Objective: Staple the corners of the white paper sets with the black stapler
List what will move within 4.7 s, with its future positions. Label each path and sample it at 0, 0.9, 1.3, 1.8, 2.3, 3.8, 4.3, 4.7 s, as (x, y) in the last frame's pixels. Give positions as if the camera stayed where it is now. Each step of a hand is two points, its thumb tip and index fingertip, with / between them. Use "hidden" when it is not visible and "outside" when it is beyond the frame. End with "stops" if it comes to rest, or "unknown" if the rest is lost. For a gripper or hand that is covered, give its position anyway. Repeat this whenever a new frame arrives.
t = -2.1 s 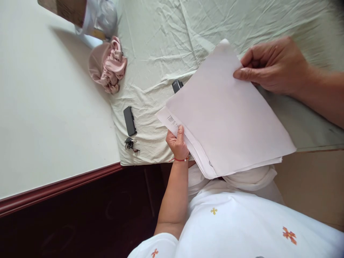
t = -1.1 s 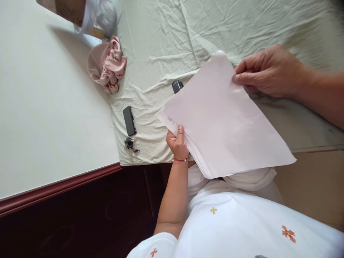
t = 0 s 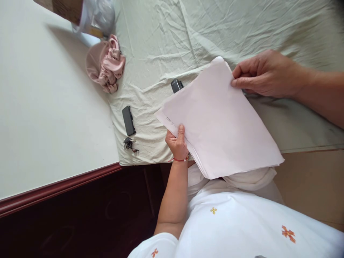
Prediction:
stack of white paper sheets: (218, 125) (210, 121) (147, 91) (175, 68) (181, 79) (209, 86) (201, 90) (187, 79)
left hand: (182, 124)/(179, 119) (177, 124)/(171, 119) (140, 125)/(145, 118) (159, 114)/(165, 105) (159, 123)/(143, 117) unknown
right hand: (232, 87)/(230, 88) (228, 86)/(225, 83) (251, 56)/(219, 62) (235, 104)/(215, 88) (241, 85)/(235, 77) (233, 105)/(227, 95) (230, 107)/(223, 98) (230, 102)/(234, 98)

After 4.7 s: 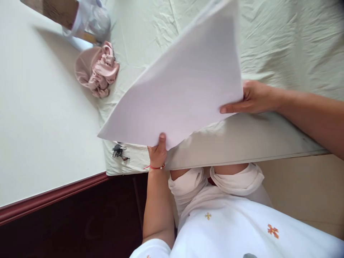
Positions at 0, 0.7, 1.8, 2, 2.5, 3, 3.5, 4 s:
stack of white paper sheets: (183, 90) (227, 154) (238, 141) (232, 135) (229, 131) stops
left hand: (165, 134)/(158, 128) (188, 155)/(187, 151) (184, 129)/(180, 131) (184, 128)/(181, 139) (199, 138)/(194, 147) (197, 142)/(193, 152) (197, 142)/(192, 154) (193, 139)/(189, 152)
right hand: (222, 112)/(225, 108) (236, 107)/(216, 112) (221, 98)/(235, 102) (224, 92)/(237, 98) (227, 87)/(235, 96) (225, 88)/(234, 96) (225, 88)/(232, 97) (224, 89)/(231, 98)

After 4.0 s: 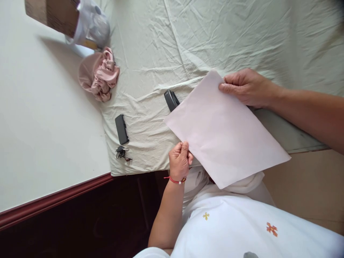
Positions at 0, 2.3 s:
left hand: (189, 139)/(188, 152) (174, 124)/(175, 110)

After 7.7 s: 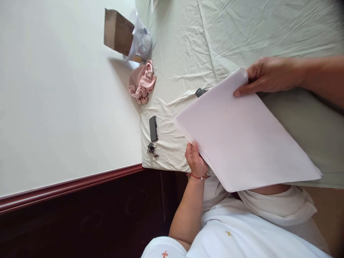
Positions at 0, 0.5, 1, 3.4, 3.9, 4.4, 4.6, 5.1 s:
stack of white paper sheets: (245, 138) (244, 133) (252, 134) (259, 134) (259, 134) (258, 136) (257, 136) (253, 136)
left hand: (194, 142)/(197, 142) (197, 142)/(198, 140) (199, 141)/(202, 143) (200, 141)/(197, 148) (198, 141)/(187, 134) (201, 141)/(200, 139) (203, 141)/(201, 137) (199, 141)/(196, 133)

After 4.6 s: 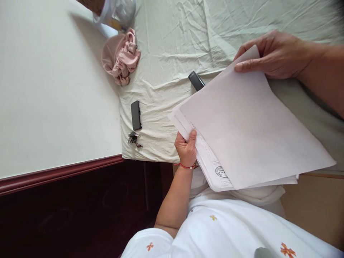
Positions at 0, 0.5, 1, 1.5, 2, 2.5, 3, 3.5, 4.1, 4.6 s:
stack of white paper sheets: (248, 127) (245, 127) (240, 127) (228, 126) (227, 130) (227, 132) (229, 134) (229, 134) (229, 135) (226, 136)
left hand: (195, 130)/(191, 126) (190, 130)/(187, 122) (187, 129)/(186, 122) (180, 130)/(186, 125) (181, 131)/(186, 125) (179, 129)/(180, 127) (181, 130)/(185, 123) stops
right hand: (240, 70)/(233, 71) (240, 67)/(242, 63) (244, 67)/(233, 61) (246, 72)/(225, 63) (237, 80)/(221, 73) (234, 85)/(220, 76) (235, 86)/(217, 71) (233, 88)/(215, 72) (232, 88)/(215, 72) (228, 85)/(217, 69)

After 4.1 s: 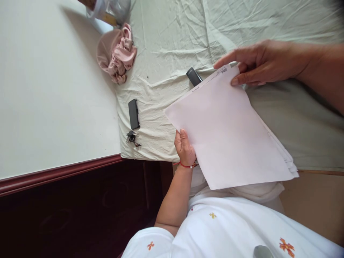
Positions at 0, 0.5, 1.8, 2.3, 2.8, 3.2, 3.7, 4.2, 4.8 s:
stack of white paper sheets: (229, 133) (226, 134) (197, 108) (208, 73) (214, 83) (213, 73) (211, 105) (212, 89) (245, 139)
left hand: (181, 129)/(184, 120) (180, 129)/(185, 122) (159, 127)/(165, 117) (158, 125)/(149, 120) (177, 120)/(170, 111) (187, 125)/(173, 112) (184, 126)/(172, 117) (184, 125)/(176, 117) (193, 142)/(196, 135)
right hand: (231, 85)/(214, 69) (228, 82)/(216, 65) (241, 126)/(214, 118) (257, 91)/(255, 64) (238, 106)/(240, 91) (242, 109)/(245, 95) (247, 111)/(240, 104) (245, 113)/(246, 98) outside/(254, 71)

